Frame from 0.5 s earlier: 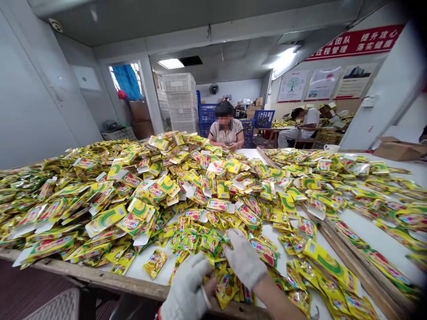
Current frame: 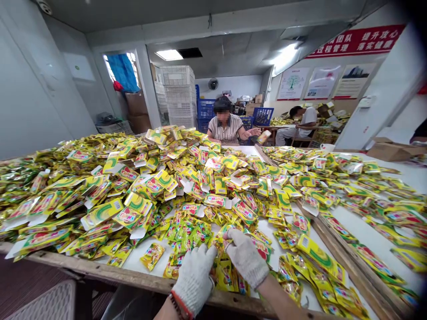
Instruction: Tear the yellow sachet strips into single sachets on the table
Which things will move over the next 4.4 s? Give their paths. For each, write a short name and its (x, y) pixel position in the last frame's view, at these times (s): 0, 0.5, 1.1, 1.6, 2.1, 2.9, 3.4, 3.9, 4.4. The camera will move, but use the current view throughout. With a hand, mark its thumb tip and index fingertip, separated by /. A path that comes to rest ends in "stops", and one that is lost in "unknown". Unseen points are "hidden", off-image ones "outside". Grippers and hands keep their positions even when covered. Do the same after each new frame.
yellow watermelon-print carton: (260, 248) (260, 248) (260, 248) (265, 250) (241, 268) (247, 277) (240, 293) hidden hidden
bunch of yellow and green sachets: hidden (192, 264) (230, 267) (302, 265) (270, 266) hidden hidden hidden hidden
left hand: (205, 276)/(214, 254) (192, 255)/(187, 249) (233, 270)/(224, 262) (258, 260)/(262, 237) (227, 286)/(234, 250) (229, 296)/(239, 259) (248, 285)/(242, 281) (202, 234)/(199, 229) (189, 234)/(185, 240)
right hand: (229, 241)/(223, 240) (205, 238)/(209, 236) (235, 268)/(235, 258) (302, 261)/(296, 251) (270, 257)/(264, 254) (255, 278)/(257, 288) (244, 279)/(252, 296) (279, 231)/(274, 228) (223, 247)/(224, 246)

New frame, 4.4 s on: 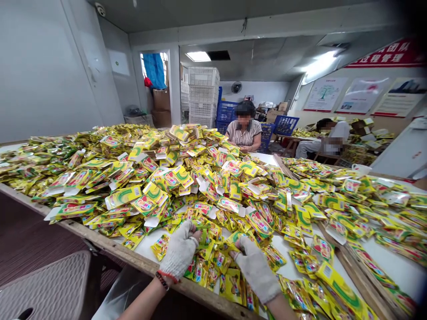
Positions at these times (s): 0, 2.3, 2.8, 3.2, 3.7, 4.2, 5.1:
yellow watermelon-print carton: hidden hidden (211, 248) (215, 255) (231, 266) (238, 280) hidden
bunch of yellow and green sachets: (235, 243) (237, 268) (246, 266) (244, 249) (248, 263) hidden hidden
left hand: (202, 232)/(197, 237) (158, 221)/(170, 218) (209, 245)/(208, 235) (203, 269)/(210, 240) (212, 280)/(223, 248) (213, 296)/(230, 259) (214, 280)/(218, 256)
right hand: (234, 253)/(235, 253) (240, 265)/(240, 256) (248, 261)/(245, 256) (248, 249)/(242, 242) (249, 261)/(246, 258) (253, 271)/(262, 288) unknown

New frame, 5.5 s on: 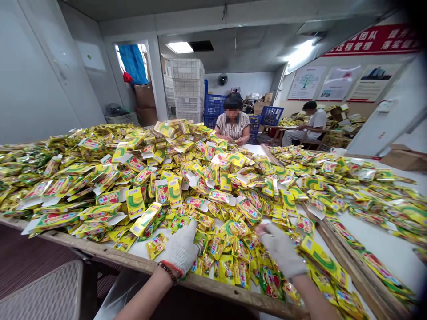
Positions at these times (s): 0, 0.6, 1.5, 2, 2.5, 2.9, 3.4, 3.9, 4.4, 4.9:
yellow watermelon-print carton: (146, 219) (146, 219) (152, 215) (222, 257) (223, 263) (225, 264) (232, 267) (230, 265) (235, 272) outside
bunch of yellow sachets: hidden (224, 255) (231, 255) (244, 249) (246, 261) (245, 257) (243, 256) hidden hidden hidden
left hand: (198, 243)/(195, 226) (218, 243)/(220, 247) (160, 218)/(161, 213) (213, 269)/(214, 237) (209, 278)/(220, 246) (210, 280)/(223, 248) (215, 285)/(222, 249) (214, 285)/(225, 250) (239, 267)/(231, 264) (203, 237)/(203, 241)

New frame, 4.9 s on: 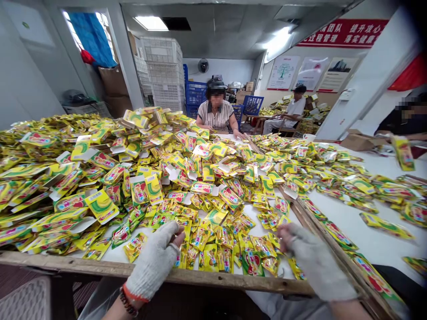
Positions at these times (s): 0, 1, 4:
yellow watermelon-print carton: (216, 217) (216, 217) (237, 265)
bunch of green sachets: hidden (223, 238) (256, 257)
left hand: (184, 232)/(184, 236) (214, 227)/(207, 234) (228, 280)/(234, 248)

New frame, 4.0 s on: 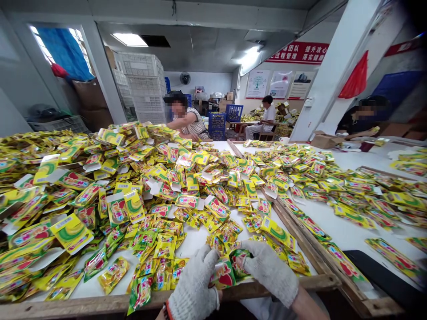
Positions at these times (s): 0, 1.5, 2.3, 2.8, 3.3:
yellow watermelon-print carton: (222, 275) (310, 176) hidden hidden hidden
bunch of yellow sachets: hidden hidden (213, 247) (202, 259) hidden
left hand: (215, 293)/(219, 257) (155, 264)/(151, 270) (183, 260)/(173, 256) (192, 259)/(187, 261) (109, 245)/(124, 231)
right hand: (238, 256)/(233, 255) (288, 220)/(280, 221) (213, 246)/(216, 255) (205, 261)/(205, 251) unknown

